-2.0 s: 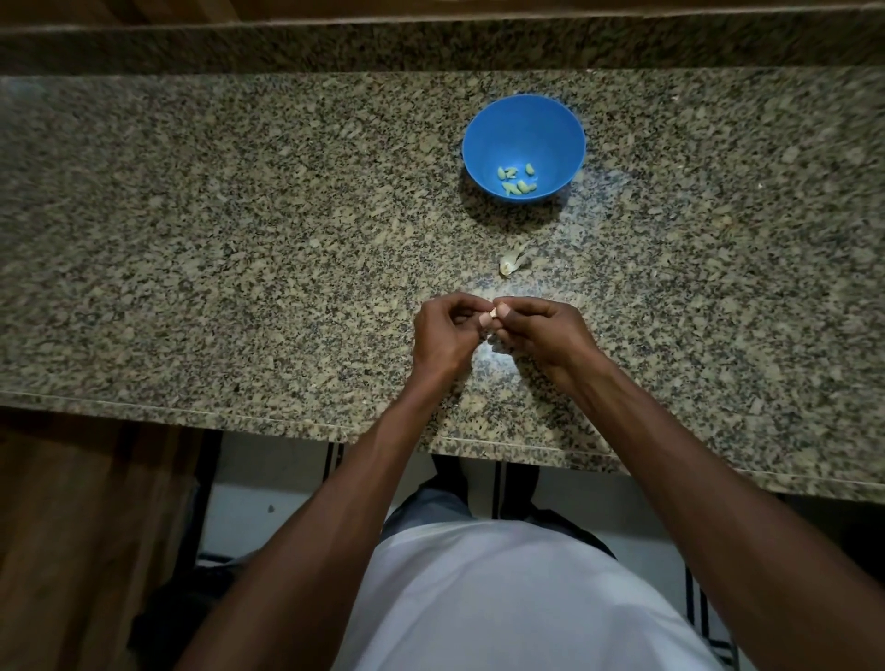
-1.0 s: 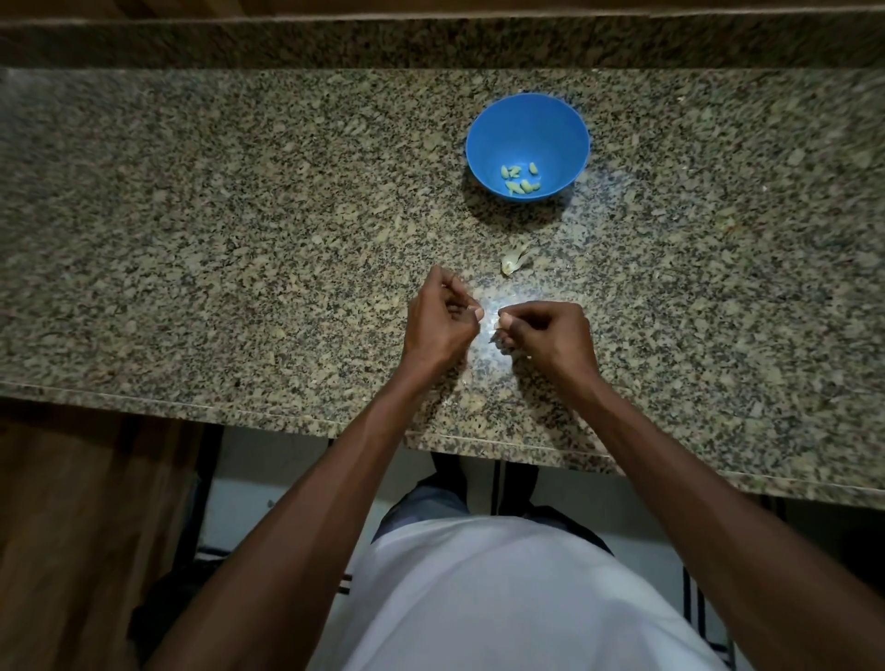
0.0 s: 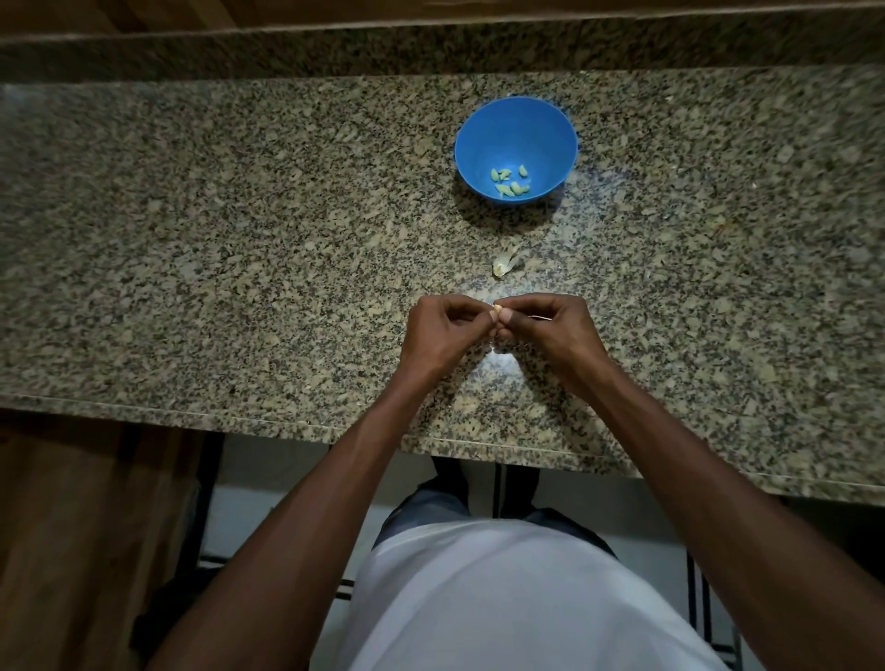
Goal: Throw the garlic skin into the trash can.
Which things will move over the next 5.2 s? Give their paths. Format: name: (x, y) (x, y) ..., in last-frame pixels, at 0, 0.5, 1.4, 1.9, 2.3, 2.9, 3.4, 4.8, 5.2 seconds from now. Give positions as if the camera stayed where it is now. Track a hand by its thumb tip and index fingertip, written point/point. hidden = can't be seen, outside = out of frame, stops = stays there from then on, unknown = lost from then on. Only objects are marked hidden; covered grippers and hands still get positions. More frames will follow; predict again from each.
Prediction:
small garlic clove: (496, 309) (491, 310) (483, 313) (484, 325) (483, 323) (476, 325) (482, 306) (489, 313) (490, 316)
left hand: (497, 317)/(486, 313) (487, 322)/(483, 313) (477, 313)/(478, 309) (467, 318)/(472, 313) (482, 325)/(477, 329) (464, 339)/(477, 338) (474, 318)/(479, 318) (489, 330)/(478, 314) (476, 326)/(475, 316)
right hand: (503, 316)/(500, 308) (495, 319)/(491, 311) (486, 319)/(491, 313) (490, 330)/(486, 330) (491, 320)/(488, 313) (485, 328)/(483, 316) (488, 312)/(480, 307) (495, 323)/(493, 315) (499, 325)/(494, 315)

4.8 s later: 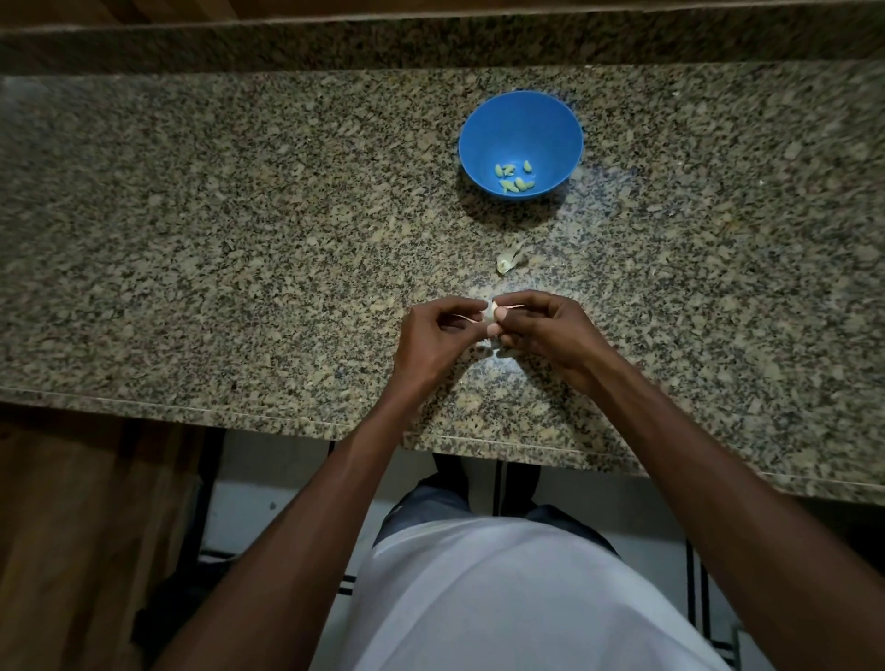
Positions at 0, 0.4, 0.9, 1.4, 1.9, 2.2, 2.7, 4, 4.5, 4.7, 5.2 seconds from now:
small garlic clove: (492, 310) (494, 313) (494, 311) (492, 308) (470, 309) (471, 305) (485, 300) (540, 285) (562, 268) stops
left hand: (493, 327)/(481, 310) (480, 323)/(479, 313) (487, 316)/(486, 305) (484, 310)/(481, 301) (465, 313)/(463, 309) (470, 317)/(467, 311) (477, 301)/(474, 295) (468, 311)/(459, 305) (452, 353)/(482, 322) (437, 345)/(460, 313) (425, 367)/(454, 341)
right hand: (499, 320)/(497, 312) (502, 322)/(498, 311) (504, 314)/(501, 314) (499, 308)/(503, 314) (498, 319)/(493, 315) (479, 311)/(480, 307) (492, 311)/(489, 298) (548, 288)/(551, 279) (574, 309)/(562, 310) (508, 338)/(500, 345) (493, 363)/(482, 358)

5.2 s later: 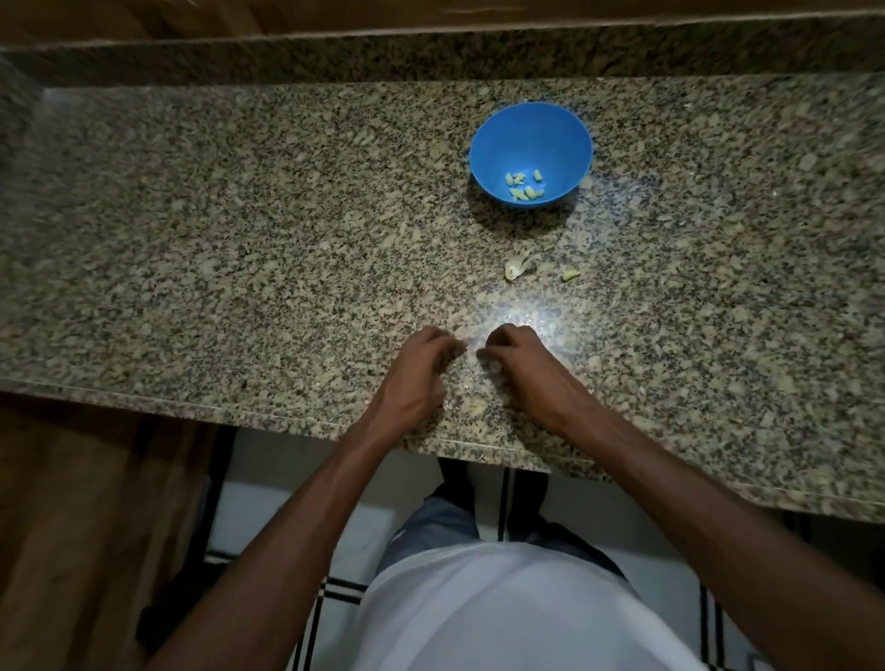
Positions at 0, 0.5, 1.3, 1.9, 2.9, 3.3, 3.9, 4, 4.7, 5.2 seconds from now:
papery garlic skin: (517, 268) (517, 268) (507, 274) (504, 328) (526, 338) (535, 339) (537, 363) (539, 363) (528, 369) (474, 370)
left hand: (431, 370)/(460, 346) (466, 396)/(461, 348) (437, 363)/(444, 328) (450, 383)/(469, 335) (477, 394)/(478, 369) (470, 414)/(481, 399) (454, 420)/(472, 369) (451, 410)/(473, 359) (452, 433)/(466, 414) (445, 389)/(452, 383)
right hand: (499, 368)/(488, 363) (499, 365)/(485, 344) (515, 279)/(501, 279) (526, 321)/(509, 312) (531, 346)/(523, 350) (532, 335)/(539, 324) (534, 359)/(542, 350) (537, 359)/(544, 348) (527, 365)/(532, 357) (476, 376)/(476, 365)

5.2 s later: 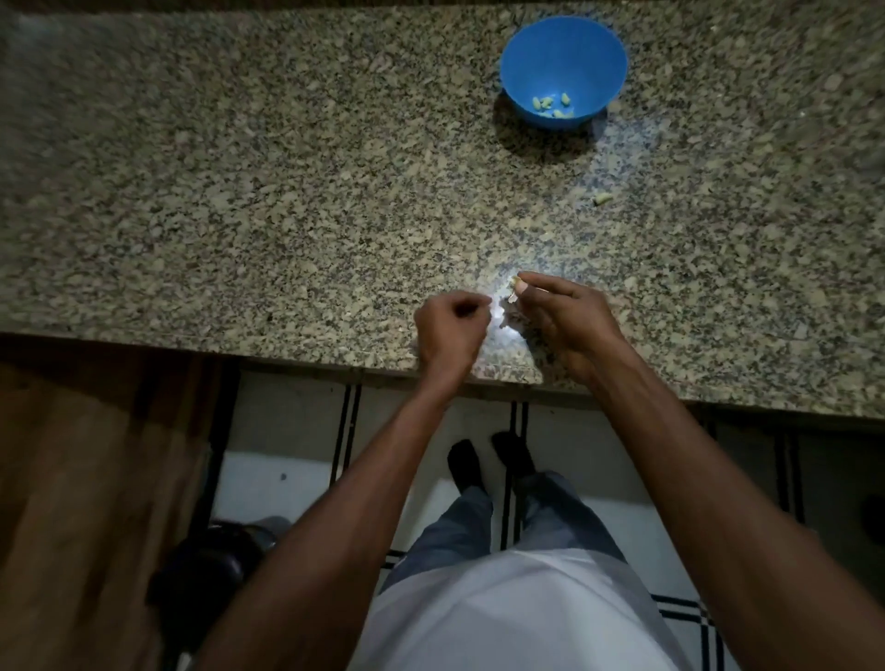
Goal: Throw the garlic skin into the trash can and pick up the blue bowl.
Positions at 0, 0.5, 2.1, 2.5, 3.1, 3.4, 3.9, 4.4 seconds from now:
papery garlic skin: (516, 288) (228, 372) outside (186, 627) hidden hidden hidden hidden
left hand: (483, 311)/(489, 305) (210, 416)/(203, 408) (186, 656)/(178, 650) (207, 647)/(205, 637) (174, 630)/(193, 612) (159, 622)/(172, 606) (77, 553)/(93, 549) (248, 334)/(254, 334)
right hand: (518, 292)/(518, 282) (235, 372)/(226, 368) (128, 659)/(118, 666) (197, 614)/(189, 616) (180, 617)/(182, 607) (178, 600)/(183, 598) (69, 525)/(95, 495) (351, 367)/(379, 326)

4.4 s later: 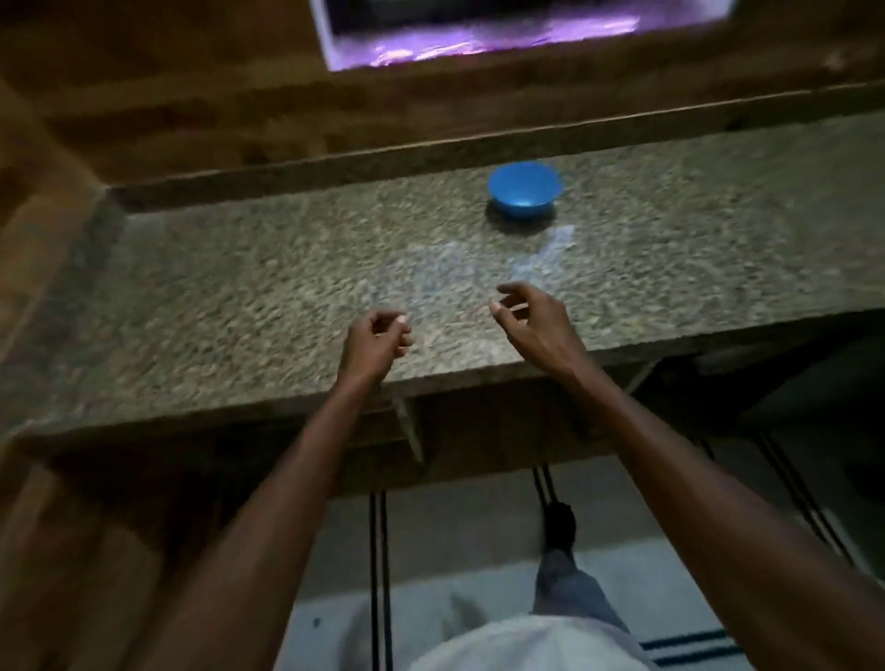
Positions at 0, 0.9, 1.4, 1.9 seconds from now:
left hand: (402, 322)/(405, 322) (522, 253)/(511, 248) (508, 244)/(505, 240) (482, 174)/(494, 192)
right hand: (493, 302)/(497, 285) (581, 245)/(575, 248) (540, 180)/(536, 177) (557, 185)/(551, 187)

